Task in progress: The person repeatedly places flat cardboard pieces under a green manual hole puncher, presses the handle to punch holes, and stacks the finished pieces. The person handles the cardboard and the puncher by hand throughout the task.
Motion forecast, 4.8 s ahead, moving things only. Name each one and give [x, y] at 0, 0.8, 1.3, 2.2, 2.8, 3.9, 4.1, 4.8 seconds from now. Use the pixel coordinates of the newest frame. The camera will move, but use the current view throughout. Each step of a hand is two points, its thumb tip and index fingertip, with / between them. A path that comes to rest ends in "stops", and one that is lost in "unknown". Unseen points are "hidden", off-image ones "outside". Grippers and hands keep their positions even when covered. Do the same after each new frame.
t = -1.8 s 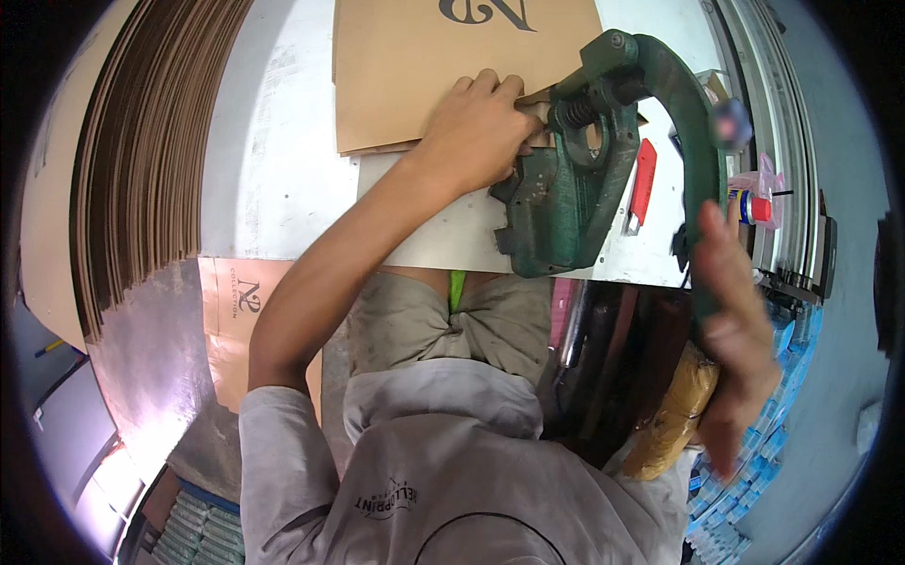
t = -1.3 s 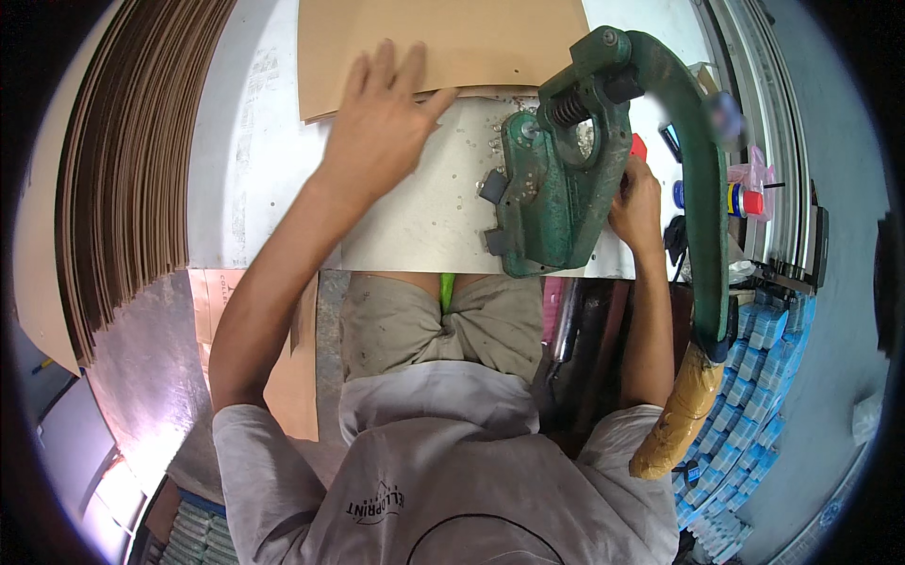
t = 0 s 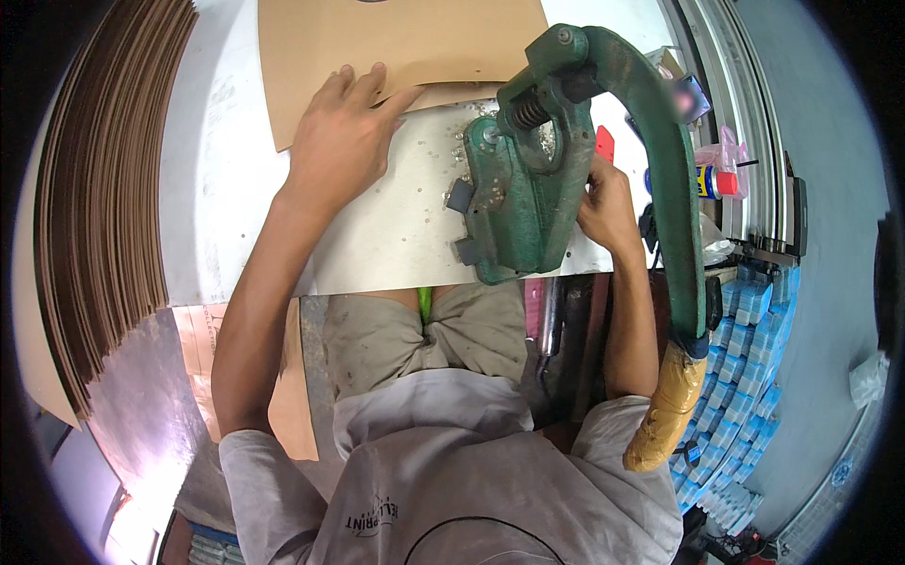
brown paper bag with logo: [396, 49] [406, 48] [449, 56] [459, 57] [422, 18] [381, 55] [380, 63] [374, 97]
green hole puncher lever with taped grip: [676, 198] [676, 198] [676, 198] [676, 198] [676, 198] [676, 198] [676, 198] [623, 165]
left hand: [386, 117]/[413, 84] [363, 119]/[403, 88] [448, 130]/[467, 110] [488, 145]/[483, 121] [383, 21]/[380, 10] [402, 90]/[412, 68] [445, 102]/[459, 86] [476, 144]/[477, 123]
right hand: [564, 180]/[562, 163] [510, 146]/[512, 133] [545, 121]/[533, 121] [679, 289]/[679, 227] [618, 171]/[617, 157] [530, 132]/[530, 123] [532, 118]/[525, 114] [577, 351]/[569, 258]

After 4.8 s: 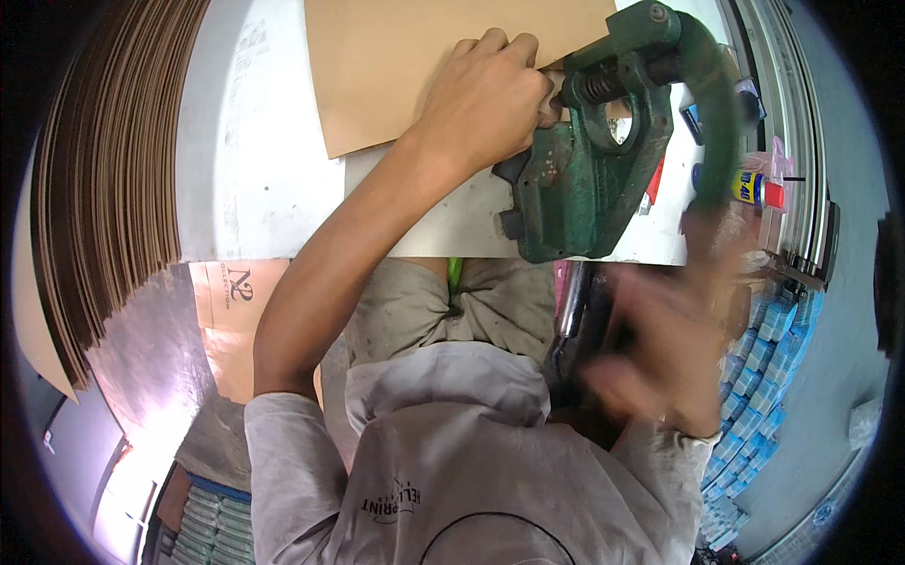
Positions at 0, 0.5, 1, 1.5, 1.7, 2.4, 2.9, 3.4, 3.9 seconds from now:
brown paper bag with logo: [431, 49] [463, 38] [448, 33] [454, 6] [471, 15] [530, 24] [522, 24] outside hidden
green hole puncher lever with taped grip: [717, 162] [754, 199] [759, 186] [759, 186] [759, 186] [759, 186] [701, 174] [774, 182] [774, 182]
left hand: [538, 114]/[541, 92] [557, 103]/[558, 76] [553, 109]/[561, 73] [383, 71]/[444, 27] [409, 65]/[460, 33] [553, 116]/[544, 91] [552, 118]/[548, 88] outside unknown
right hand: [633, 353]/[640, 250] [781, 484]/[791, 233] [722, 171]/[725, 137] [614, 122]/[613, 118] [582, 108]/[578, 101] [630, 134]/[620, 130] [547, 450]/[535, 352] [640, 168]/[641, 152] [616, 168]/[614, 156]

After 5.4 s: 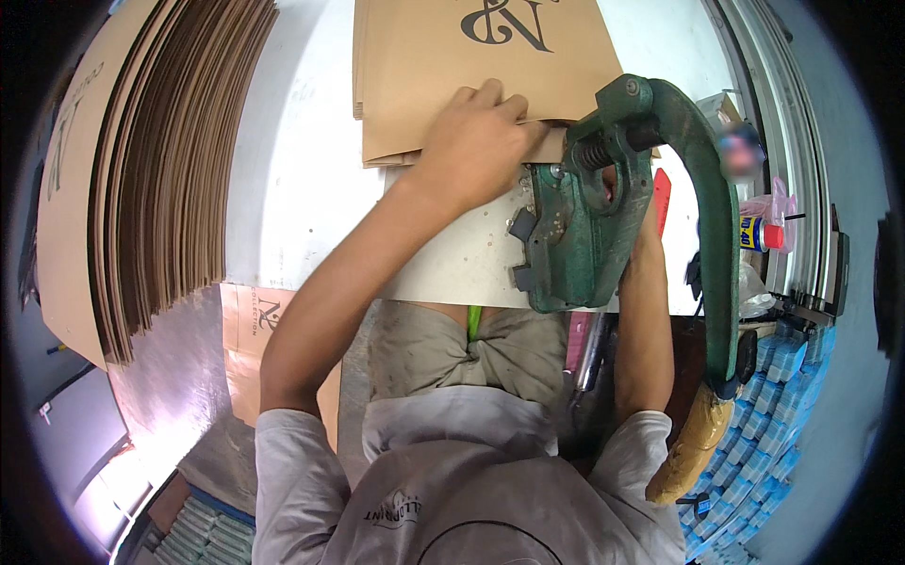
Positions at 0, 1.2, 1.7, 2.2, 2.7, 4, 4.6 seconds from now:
brown paper bag with logo: [488, 64] [476, 91] [475, 73] [475, 88] [474, 104] [458, 103] [458, 101]
left hand: [501, 140]/[534, 128] [520, 168]/[531, 154] [520, 134]/[528, 127] [517, 133]/[549, 126] [535, 169]/[536, 152] [533, 141]/[528, 127] [543, 134]/[535, 124]
right hand: [605, 156]/[589, 152] [687, 201]/[682, 187] [624, 163]/[613, 156] [598, 156]/[585, 150] [593, 170]/[583, 160] [609, 221]/[617, 200] [600, 197]/[602, 178]

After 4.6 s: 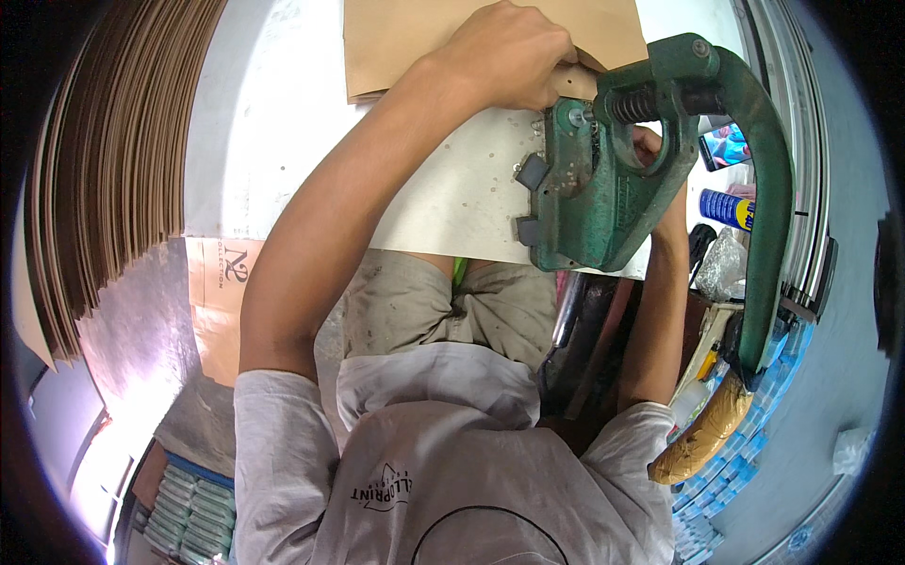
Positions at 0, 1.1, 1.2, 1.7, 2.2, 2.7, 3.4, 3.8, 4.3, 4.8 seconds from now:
brown paper bag with logo: [467, 31] [475, 44] [477, 42] [474, 43] [461, 23] [491, 20] [524, 14] [553, 31] [528, 30] outside
green hole puncher lever with taped grip: [774, 209] [774, 209] [774, 209] [774, 209] [774, 209] [774, 209] [774, 209] [774, 209] [727, 200] [743, 221]
left hand: [565, 77]/[555, 65] [560, 126]/[560, 95] [561, 125]/[559, 95] [559, 126]/[552, 95] [548, 93]/[561, 71] [463, 111]/[475, 70] [509, 78]/[526, 70] [568, 126]/[563, 108] [563, 131]/[555, 110] [520, 26]/[549, 11]
right hand: [612, 153]/[615, 134] [624, 120]/[613, 110] [619, 122]/[609, 116] [831, 279]/[832, 220] [784, 252]/[775, 199] [633, 146]/[635, 146] [610, 116]/[607, 108] [623, 126]/[615, 127] [601, 331]/[649, 236] [611, 176]/[612, 144]

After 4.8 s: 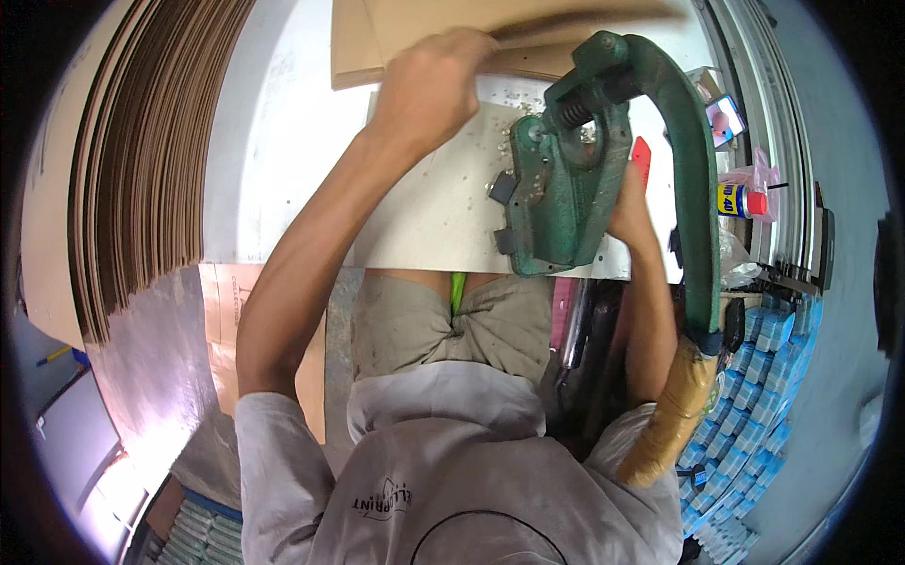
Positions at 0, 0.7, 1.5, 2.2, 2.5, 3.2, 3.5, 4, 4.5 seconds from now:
brown paper bag with logo: [523, 20] outside [454, 15] [453, 69] [460, 78] [451, 91] [453, 77] [449, 49] [461, 51]
green hole puncher lever with taped grip: [697, 191] [697, 191] [697, 191] [697, 191] [697, 191] [651, 180] [712, 195] [717, 184] [717, 184]
left hand: [481, 61]/[504, 43] [452, 36]/[434, 27] [463, 77]/[469, 48] [522, 134]/[526, 116] [544, 149]/[536, 129] [541, 145]/[534, 122] [513, 146]/[526, 126] [455, 132]/[479, 96] [447, 113]/[503, 86]
right hand: [589, 188]/[586, 158] [557, 153]/[557, 133] [567, 156]/[566, 148] [598, 136]/[590, 125] [603, 141]/[597, 135] [579, 333]/[615, 239] [755, 417]/[702, 268] [602, 157]/[611, 145] [568, 148]/[568, 128]

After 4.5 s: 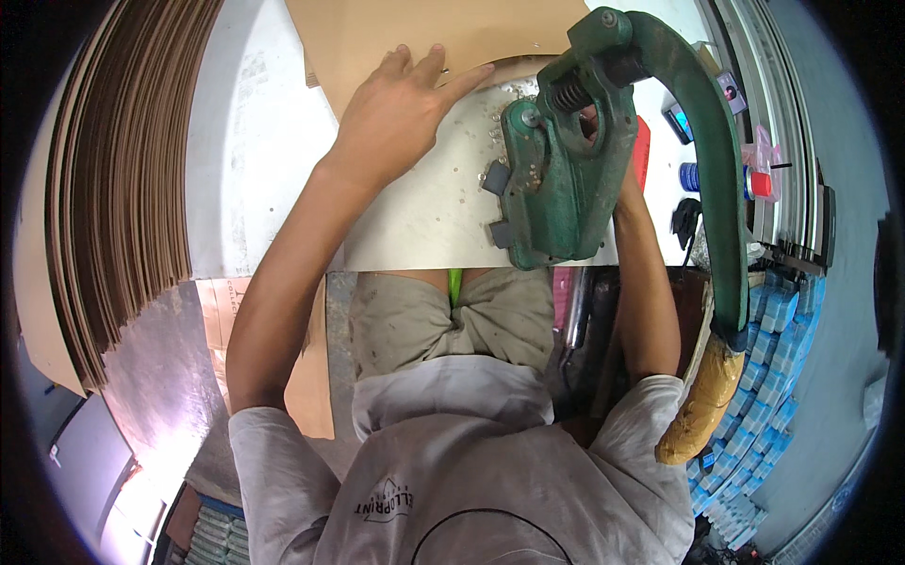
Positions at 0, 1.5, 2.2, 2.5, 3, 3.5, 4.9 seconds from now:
brown paper bag with logo: [431, 35] [466, 37] [487, 47] [484, 49] [501, 46] [496, 47] hidden
left hand: [422, 103]/[480, 68] [454, 99]/[484, 72] [507, 121]/[516, 100] [522, 129]/[521, 108] [527, 128]/[523, 112] [519, 123]/[511, 108] unknown
right hand: [554, 128]/[553, 107] [576, 117]/[571, 111] [573, 113]/[563, 103] [566, 117]/[558, 107] [579, 119]/[572, 108] [741, 220]/[723, 123] [599, 182]/[594, 169]

